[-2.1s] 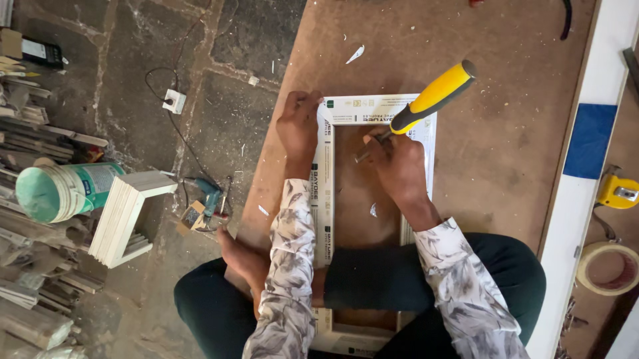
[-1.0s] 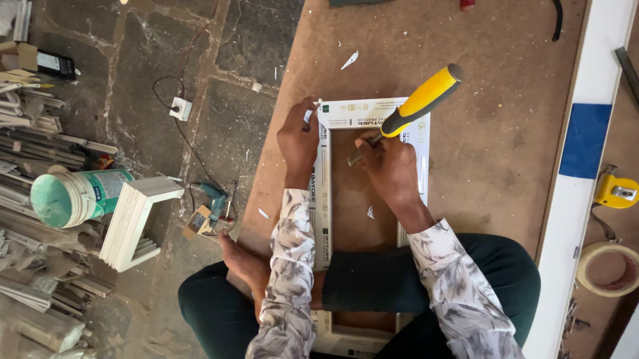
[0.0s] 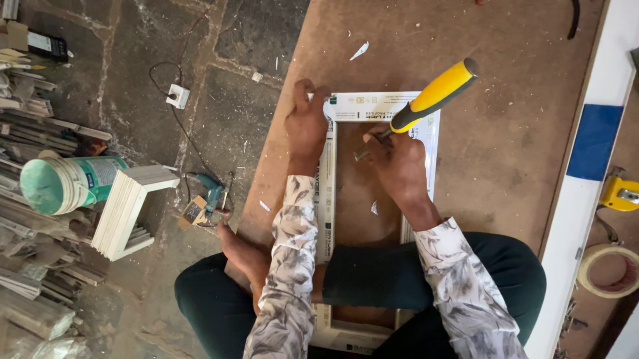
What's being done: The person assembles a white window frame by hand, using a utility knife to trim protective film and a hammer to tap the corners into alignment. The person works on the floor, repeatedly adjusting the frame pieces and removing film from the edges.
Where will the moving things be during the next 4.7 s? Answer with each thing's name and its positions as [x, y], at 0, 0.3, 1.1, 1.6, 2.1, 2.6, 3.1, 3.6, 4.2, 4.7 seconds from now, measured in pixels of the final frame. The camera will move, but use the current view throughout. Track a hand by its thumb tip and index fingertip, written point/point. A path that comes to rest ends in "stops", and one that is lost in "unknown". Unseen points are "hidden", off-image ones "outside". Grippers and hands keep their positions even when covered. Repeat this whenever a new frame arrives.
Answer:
chisel with yellow and black handle: [415, 111] [416, 109] [417, 109] [416, 111] [416, 110] [416, 110] [416, 111] [416, 111] [416, 112] [421, 69]
left hand: [323, 102]/[326, 93] [324, 102]/[326, 93] [324, 110]/[311, 100] [329, 109]/[324, 99] [331, 108]/[320, 98] [332, 108]/[320, 97] [333, 108]/[325, 99] [327, 101]/[320, 96] stops
right hand: [367, 140]/[371, 136] [368, 138]/[372, 134] [366, 136]/[372, 133] [367, 138]/[373, 134] [369, 137]/[373, 133] [368, 138]/[373, 133] [369, 139]/[373, 134] [370, 139]/[374, 135] [369, 139]/[374, 134] [367, 86]/[370, 85]

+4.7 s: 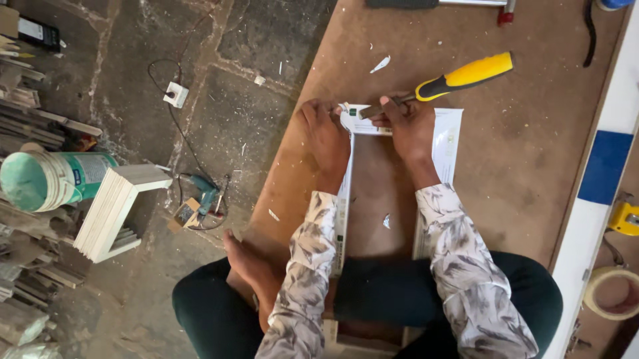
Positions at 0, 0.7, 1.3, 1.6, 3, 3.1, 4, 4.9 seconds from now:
chisel with yellow and black handle: [439, 87] [434, 84] [437, 85] [488, 82] [407, 130] [413, 125] [423, 147] [454, 132]
left hand: [337, 109]/[334, 107] [343, 117]/[341, 109] [353, 137]/[351, 124] [344, 108]/[339, 103] [355, 146]/[334, 127] [355, 146]/[334, 126] [342, 137]/[331, 114] [347, 125]/[337, 128]
right hand: [385, 100]/[387, 99] [380, 99]/[381, 94] [387, 94]/[390, 89] [417, 77]/[423, 70] [354, 128]/[353, 114] [354, 123]/[357, 114] [410, 164]/[415, 142] [403, 129]/[408, 127]

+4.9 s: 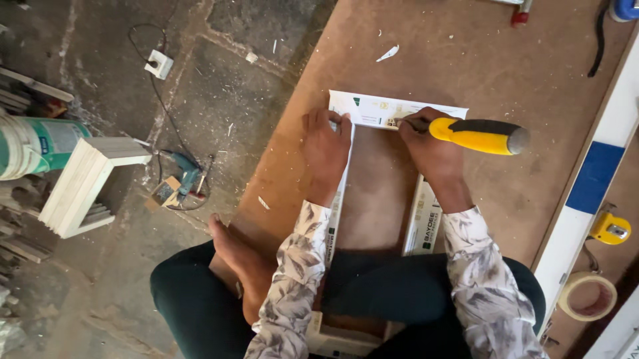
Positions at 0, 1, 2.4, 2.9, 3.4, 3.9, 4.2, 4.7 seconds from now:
chisel with yellow and black handle: [455, 132] [449, 128] [438, 135] [434, 138] [431, 138] [427, 136] [424, 136] [421, 136]
left hand: [348, 115]/[337, 117] [334, 121]/[324, 100] [315, 106]/[312, 109] [359, 142]/[351, 118] [356, 140]/[349, 122] [355, 139]/[348, 121] [354, 139]/[346, 132] [339, 130]/[342, 119]
right hand: [404, 124]/[410, 123] [401, 120]/[410, 120] [389, 127]/[395, 124] [383, 131]/[387, 127] stops

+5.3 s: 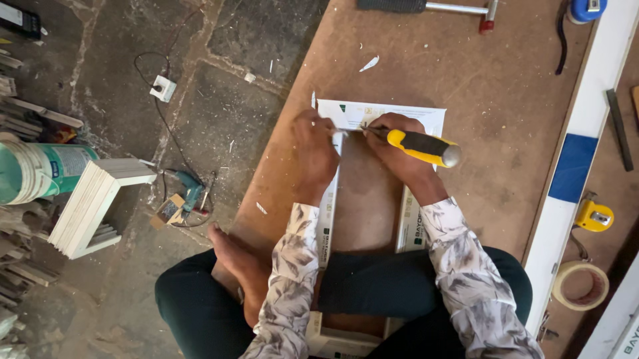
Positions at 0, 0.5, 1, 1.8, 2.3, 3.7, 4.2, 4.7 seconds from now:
chisel with yellow and black handle: [405, 141] [382, 184] [417, 159] [389, 164] [387, 164] [398, 163] [384, 165] [388, 164]
left hand: [328, 134]/[329, 126] [375, 151]/[380, 145] [382, 150]/[375, 148] [348, 145]/[316, 124] [349, 143]/[315, 123] [352, 146]/[328, 121] [363, 169]/[369, 134] [366, 169]/[370, 136]
right hand: [368, 133]/[372, 129] [379, 143]/[370, 120] [411, 179]/[416, 165] [393, 175]/[398, 156] [386, 171]/[386, 152] [402, 177]/[401, 151] [390, 181]/[380, 154] [393, 180]/[381, 152]

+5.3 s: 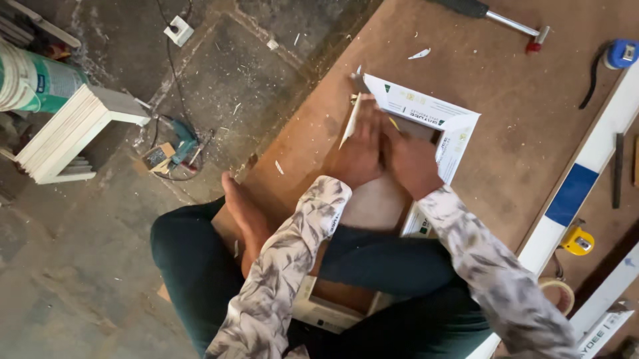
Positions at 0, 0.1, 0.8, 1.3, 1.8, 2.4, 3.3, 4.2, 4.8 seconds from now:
chisel with yellow and black handle: [391, 122] [405, 137] [413, 154] [405, 144] [407, 142] [390, 118] [408, 143] [382, 112] [406, 138]
left hand: [385, 152]/[379, 109] [385, 159]/[392, 121] [390, 163]/[404, 134] [386, 166]/[397, 129] [382, 166]/[394, 124] [380, 148]/[378, 106] [386, 164]/[397, 127] [383, 149]/[371, 100] [391, 160]/[398, 121]
right hand: [386, 143]/[383, 114] [399, 156]/[399, 128] [414, 172]/[410, 144] [408, 166]/[405, 140] [403, 162]/[401, 135] [386, 139]/[383, 110] [405, 162]/[405, 137] [379, 128]/[375, 103] [404, 157]/[405, 136]

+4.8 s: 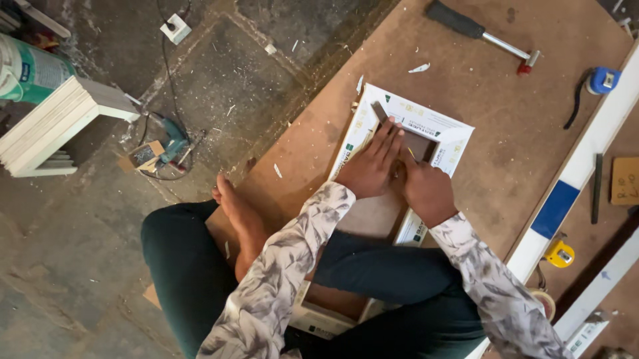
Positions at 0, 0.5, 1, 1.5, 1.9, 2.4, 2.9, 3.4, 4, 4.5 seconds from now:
chisel with yellow and black handle: [403, 149] [389, 130] [409, 167] [407, 165] [407, 164] [408, 162] [399, 142] [506, 187] [509, 197] [520, 283]
white rectangular window frame: [371, 219] [371, 219] [371, 219] [371, 219] [371, 219] [371, 219] [371, 219] [371, 219] [374, 213] [389, 217]
left hand: [388, 170]/[397, 132] [386, 160]/[386, 118] [396, 175]/[412, 146] [392, 172]/[409, 142] [391, 173]/[408, 141] [386, 173]/[408, 137] [388, 156]/[392, 119] [378, 192]/[385, 164] [290, 308]/[279, 297] [294, 279]/[286, 276]
right hand: [400, 167]/[402, 146] [392, 145]/[391, 125] [411, 183]/[411, 163] [409, 178]/[409, 160] [410, 180]/[408, 158] [407, 176]/[408, 156] [399, 159]/[398, 134] [487, 195]/[489, 192] [493, 183]/[489, 192] [500, 282]/[511, 268]

